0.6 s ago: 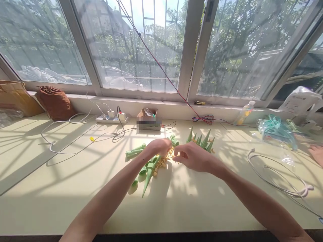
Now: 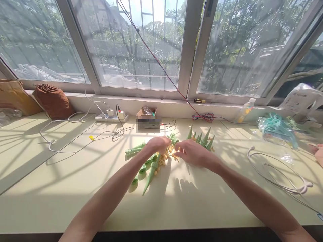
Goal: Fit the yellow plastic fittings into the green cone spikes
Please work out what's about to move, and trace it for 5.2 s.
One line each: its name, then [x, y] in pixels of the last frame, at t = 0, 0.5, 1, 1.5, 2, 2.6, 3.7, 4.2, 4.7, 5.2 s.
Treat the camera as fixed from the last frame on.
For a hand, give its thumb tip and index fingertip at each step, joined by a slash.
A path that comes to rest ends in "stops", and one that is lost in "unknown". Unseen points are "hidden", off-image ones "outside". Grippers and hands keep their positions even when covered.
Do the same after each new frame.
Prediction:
green cone spike: hidden hidden hidden [167, 143] [167, 143] [169, 139] [170, 138] [168, 136] [171, 132] [172, 132]
right hand: [176, 153]/[179, 157] [176, 154]/[177, 157] [179, 153]/[177, 156] [170, 161]/[168, 160] [172, 161]/[168, 161] [172, 161]/[170, 160] [174, 159]/[171, 159] [175, 162]/[173, 164] [172, 164]/[171, 166] [175, 165]/[171, 166]

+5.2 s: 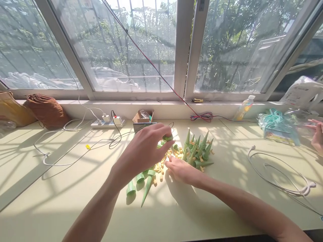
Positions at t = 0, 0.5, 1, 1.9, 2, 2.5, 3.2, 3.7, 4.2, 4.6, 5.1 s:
green cone spike: [168, 142] [176, 152] [187, 173] [194, 173] [194, 172] [190, 167] [189, 165] [190, 165] [190, 166] [191, 170] [191, 172]
small yellow plastic fitting: hidden [181, 166] [197, 162] [198, 162] [198, 162] [197, 157] [196, 159] stops
left hand: [171, 141]/[168, 142] [170, 139]/[170, 145] [188, 161]/[185, 167] [201, 173]/[195, 174] [202, 171]/[198, 171] [197, 164]/[188, 167] [192, 154]/[192, 158] [195, 156]/[194, 161] [197, 157]/[192, 166] [196, 159]/[191, 165] [197, 161]/[190, 168]
right hand: [175, 170]/[171, 171] [183, 173]/[189, 176] [198, 163]/[200, 168] [201, 164]/[198, 164] [200, 164]/[196, 163] [203, 158]/[200, 157] [202, 161]/[199, 159] [204, 164]/[202, 161] [204, 165]/[202, 162] [203, 164]/[201, 161] [202, 163]/[199, 162]

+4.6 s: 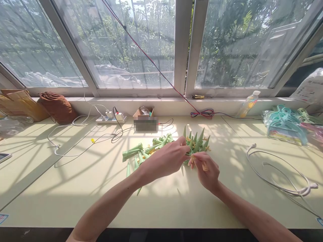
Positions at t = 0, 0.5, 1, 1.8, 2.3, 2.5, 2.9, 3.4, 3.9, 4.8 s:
green cone spike: [183, 165] [183, 167] [181, 167] [181, 163] [180, 162] [177, 163] [179, 164] [177, 163] [177, 164] [177, 166]
left hand: [189, 156]/[183, 161] [189, 157]/[182, 164] [182, 159]/[178, 166] [179, 157]/[176, 163] [176, 159]/[176, 162] [175, 159]/[174, 164] [177, 160]/[176, 166] [177, 159]/[176, 163] unknown
right hand: [196, 160]/[193, 157] [196, 159]/[192, 158] [194, 159]/[190, 160] [190, 160]/[186, 157] [190, 160]/[185, 157] [189, 160]/[184, 157] [189, 162]/[184, 160] [188, 161]/[185, 158] [188, 160]/[186, 161] [188, 159]/[187, 162]

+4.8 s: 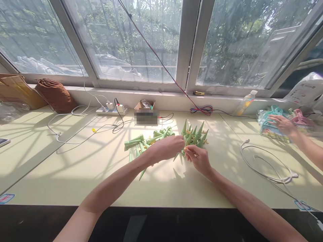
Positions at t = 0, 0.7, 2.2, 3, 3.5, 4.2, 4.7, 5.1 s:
green cone spike: [176, 155] [179, 155] [177, 155] [178, 157] [176, 160] [174, 164] [181, 159] [180, 156]
left hand: [178, 149]/[176, 154] [180, 150]/[179, 154] [178, 149]/[176, 153] [179, 149]/[175, 152] [177, 151]/[174, 155] [176, 154]/[175, 158] [178, 153]/[181, 160] [180, 149]/[177, 153]
right hand: [186, 150]/[185, 153] [189, 148]/[188, 156] [186, 151]/[184, 151] [185, 153]/[183, 151] [184, 157]/[182, 153] [185, 157]/[182, 157] [190, 152]/[187, 158] [189, 150]/[187, 151]

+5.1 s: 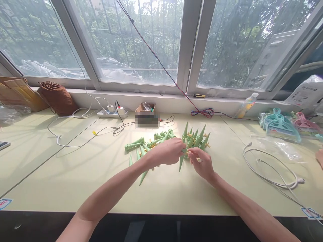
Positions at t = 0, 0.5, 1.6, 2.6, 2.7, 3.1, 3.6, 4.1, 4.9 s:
green cone spike: [181, 160] [181, 160] [181, 158] [174, 166] [174, 165] [176, 161] [179, 156] [181, 152] [180, 161]
left hand: [182, 153]/[179, 157] [181, 155]/[180, 158] [182, 149]/[181, 152] [177, 156]/[178, 160] [176, 155]/[178, 161] [178, 156]/[181, 163] [179, 162]/[186, 166] [179, 159]/[182, 160] [180, 160]/[182, 157]
right hand: [191, 153]/[188, 154] [191, 153]/[190, 158] [189, 153]/[187, 149] [187, 157]/[183, 159] [186, 158]/[184, 161] [189, 157]/[187, 162] [191, 157]/[188, 164] [186, 155]/[183, 159] [186, 155]/[185, 156]

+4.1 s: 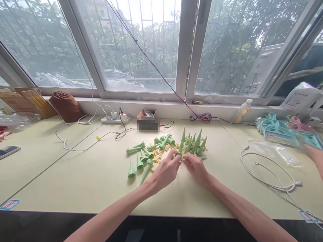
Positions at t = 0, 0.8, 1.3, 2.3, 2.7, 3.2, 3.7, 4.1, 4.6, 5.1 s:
green cone spike: [179, 155] [179, 164] [179, 164] [180, 167] [180, 167] [180, 167] [179, 166] stops

